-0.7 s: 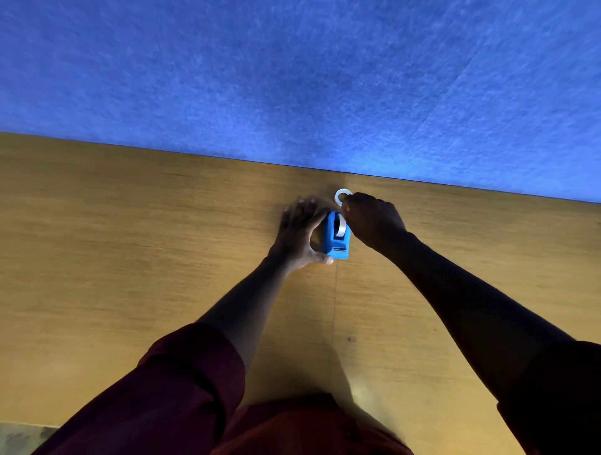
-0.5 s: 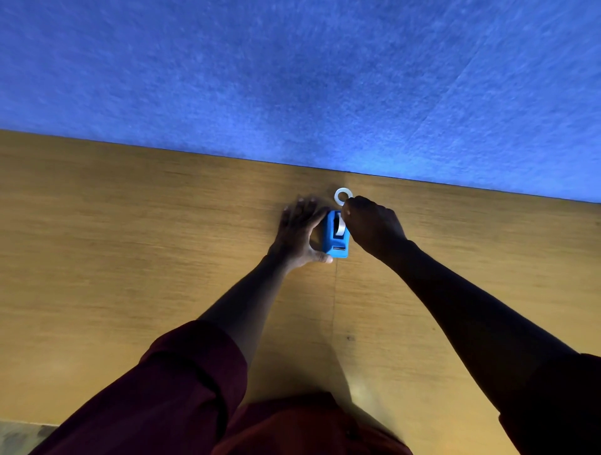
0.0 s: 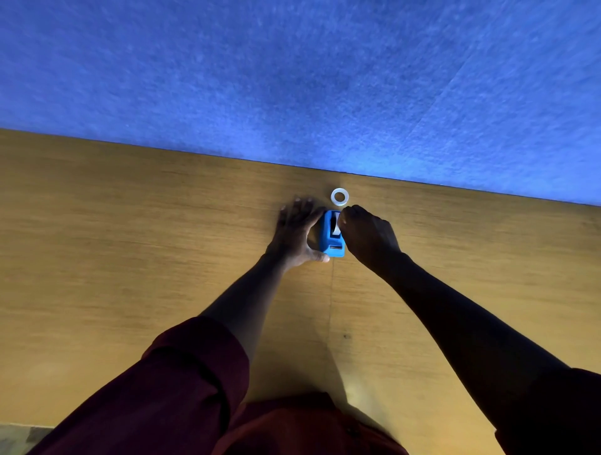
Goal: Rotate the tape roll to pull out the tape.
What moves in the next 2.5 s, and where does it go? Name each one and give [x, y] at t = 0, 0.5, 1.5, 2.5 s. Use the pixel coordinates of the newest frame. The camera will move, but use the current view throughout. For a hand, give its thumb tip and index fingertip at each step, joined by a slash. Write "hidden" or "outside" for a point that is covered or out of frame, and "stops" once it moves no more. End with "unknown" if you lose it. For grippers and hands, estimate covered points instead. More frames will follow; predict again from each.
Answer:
right hand: [346, 224]/[349, 222] [344, 237]/[346, 227] [349, 259]/[347, 253] [345, 266]/[345, 264]

